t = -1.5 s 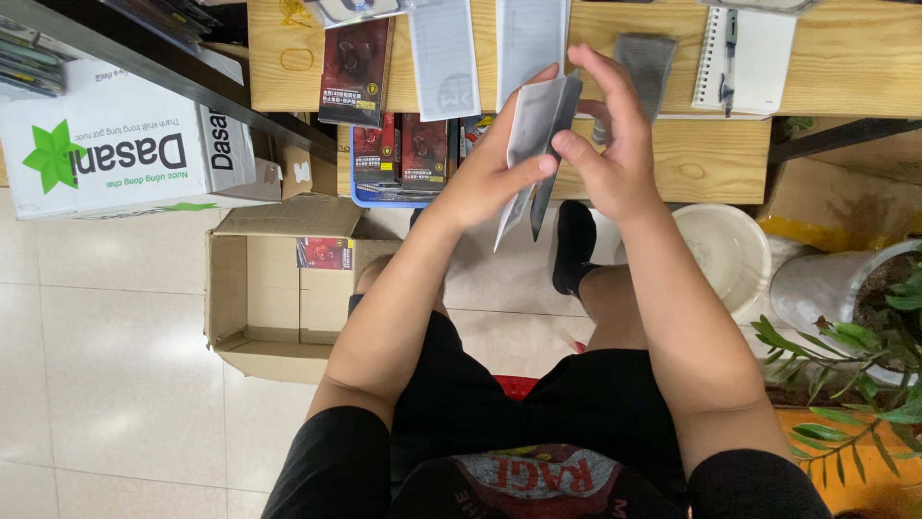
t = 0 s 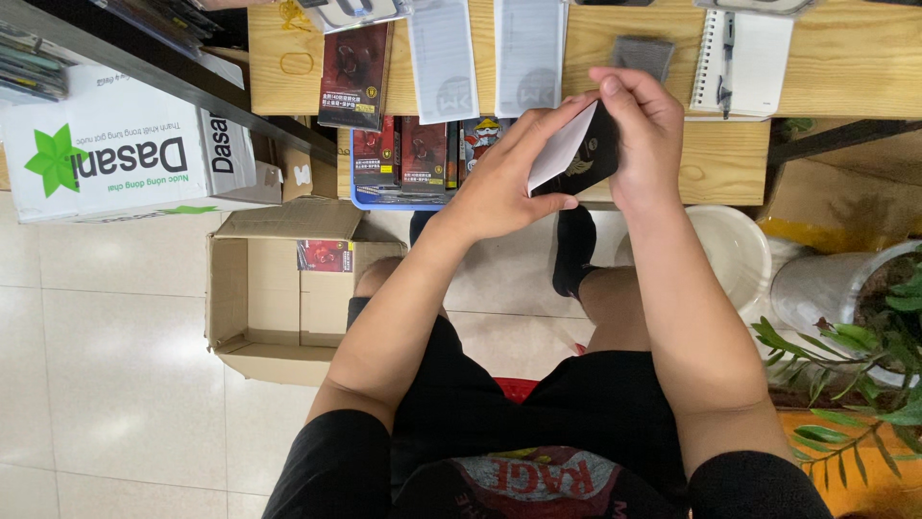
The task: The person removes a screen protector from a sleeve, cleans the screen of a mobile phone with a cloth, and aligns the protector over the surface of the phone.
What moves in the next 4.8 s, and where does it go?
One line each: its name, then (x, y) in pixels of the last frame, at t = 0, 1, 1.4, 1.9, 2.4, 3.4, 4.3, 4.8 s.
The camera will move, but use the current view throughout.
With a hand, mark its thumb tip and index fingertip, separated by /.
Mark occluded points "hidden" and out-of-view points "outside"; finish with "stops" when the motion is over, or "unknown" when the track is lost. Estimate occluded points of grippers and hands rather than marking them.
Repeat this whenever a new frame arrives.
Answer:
white protective sleeve: (555, 147) (518, 130) stops
left hand: (574, 209)/(579, 104) (541, 125)/(534, 70) (541, 128)/(537, 74) (541, 126)/(541, 78) stops
right hand: (604, 83)/(593, 75) (669, 79)/(591, 58) (671, 81)/(588, 65) (665, 78)/(581, 68) stops

